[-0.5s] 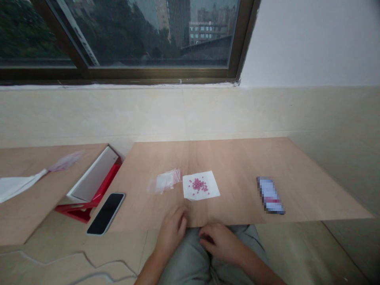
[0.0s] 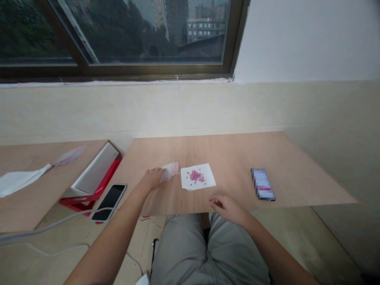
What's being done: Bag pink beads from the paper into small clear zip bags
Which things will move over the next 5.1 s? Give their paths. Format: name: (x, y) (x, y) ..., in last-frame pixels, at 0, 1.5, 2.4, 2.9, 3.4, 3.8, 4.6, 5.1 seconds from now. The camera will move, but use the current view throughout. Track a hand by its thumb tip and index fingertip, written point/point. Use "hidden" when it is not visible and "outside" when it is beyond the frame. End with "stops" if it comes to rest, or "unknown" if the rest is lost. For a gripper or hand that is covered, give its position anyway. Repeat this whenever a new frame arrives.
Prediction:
small clear zip bag: hidden (185, 195) (185, 195) (185, 194) (186, 194) (186, 195) (184, 193) (179, 190)
left hand: (160, 181)/(166, 170) (191, 198)/(187, 187) (190, 197)/(186, 186) (190, 197)/(185, 186) (191, 198)/(186, 186) (191, 199)/(187, 187) (190, 197)/(185, 186) (181, 189)/(184, 184)
right hand: (212, 204)/(209, 203) (198, 183)/(196, 186) (204, 180)/(202, 183) (201, 184)/(199, 182) (213, 193)/(211, 195) (200, 184)/(199, 185) (197, 177)/(196, 179) (196, 184)/(195, 184)

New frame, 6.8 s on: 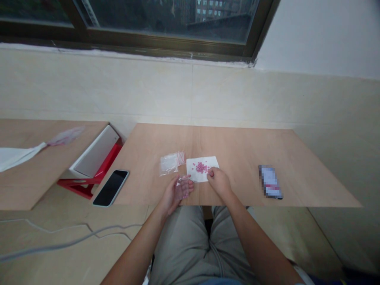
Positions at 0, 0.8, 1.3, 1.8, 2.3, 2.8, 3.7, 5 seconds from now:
small clear zip bag: (183, 186) (184, 186) (184, 187) (184, 187) (184, 187) (186, 188) (186, 188) (208, 195)
left hand: (179, 175)/(190, 177) (182, 176)/(192, 178) (183, 178)/(192, 179) (185, 178)/(193, 179) (179, 175)/(192, 179) (183, 177)/(193, 180) (182, 176)/(194, 180) (203, 192)/(203, 194)
right hand: (210, 175)/(210, 176) (208, 171)/(207, 174) (211, 174)/(212, 175) (197, 172)/(197, 176) (216, 172)/(214, 175) (211, 173)/(211, 174) (214, 175)/(213, 177) (212, 193)/(211, 195)

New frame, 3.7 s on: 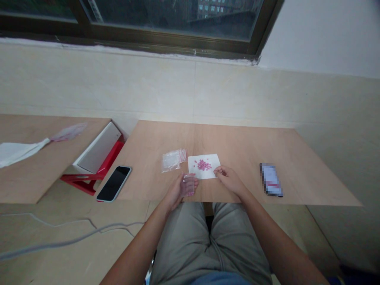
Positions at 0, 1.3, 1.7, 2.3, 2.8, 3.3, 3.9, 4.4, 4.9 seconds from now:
small clear zip bag: (188, 184) (209, 192) (208, 193) (208, 196) (209, 195) (209, 191) (200, 183) (207, 190) (241, 154)
left hand: (184, 173)/(196, 177) (205, 188)/(205, 190) (207, 189)/(208, 192) (209, 193)/(211, 195) (209, 193)/(212, 196) (206, 189)/(208, 191) (195, 179)/(194, 180) (202, 184)/(201, 185) (198, 190)/(199, 187)
right hand: (216, 172)/(215, 174) (214, 189)/(213, 191) (212, 191)/(211, 192) (212, 194)/(212, 196) (213, 196)/(212, 196) (216, 191)/(215, 191) (220, 182)/(220, 184) (216, 190)/(214, 191) (245, 153)/(244, 156)

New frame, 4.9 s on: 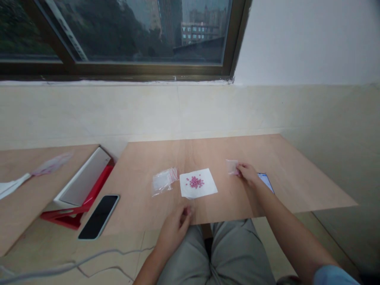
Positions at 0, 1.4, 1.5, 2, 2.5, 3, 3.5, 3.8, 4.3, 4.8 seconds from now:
small clear zip bag: hidden (182, 202) (191, 212) (192, 222) (191, 219) (182, 206) (184, 206) (182, 207) (181, 206) (179, 205)
left hand: (190, 214)/(191, 211) (187, 204)/(187, 194) (196, 216)/(196, 204) (200, 234)/(202, 216) (196, 223)/(197, 217) (187, 211)/(185, 198) (189, 213)/(183, 195) (187, 210)/(183, 197) (186, 210)/(180, 195) (184, 209)/(180, 197)
right hand: (236, 166)/(236, 169) (207, 217)/(201, 204) (203, 228)/(196, 211) (197, 244)/(194, 240) (199, 237)/(192, 215) (205, 195)/(203, 195) (202, 190)/(198, 189) stops

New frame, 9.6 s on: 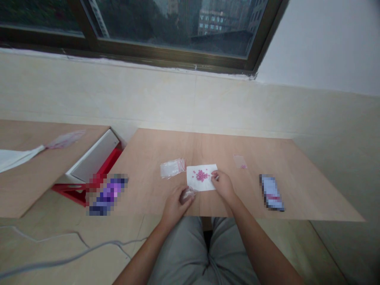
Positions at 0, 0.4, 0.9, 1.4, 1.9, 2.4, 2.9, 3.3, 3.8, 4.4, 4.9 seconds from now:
small clear zip bag: (188, 194) (188, 195) (188, 194) (188, 195) (188, 194) (193, 194) (209, 204) (212, 203) (209, 205) (210, 205) (211, 202)
left hand: (192, 198)/(191, 188) (193, 198)/(191, 189) (193, 198)/(191, 188) (192, 198)/(191, 189) (193, 198)/(191, 188) (196, 200)/(193, 187) (203, 199)/(204, 199) (215, 203)/(215, 203) (212, 205)/(213, 207) (210, 204)/(211, 205) (205, 198)/(205, 201)
right hand: (214, 178)/(212, 175) (213, 177)/(211, 177) (201, 181)/(199, 182) (211, 171)/(208, 171) (196, 188)/(194, 192) (201, 194)/(199, 195) (217, 199)/(217, 196) (218, 201)/(219, 200) (213, 204)/(212, 201) (215, 203)/(214, 207) (220, 198)/(219, 203)

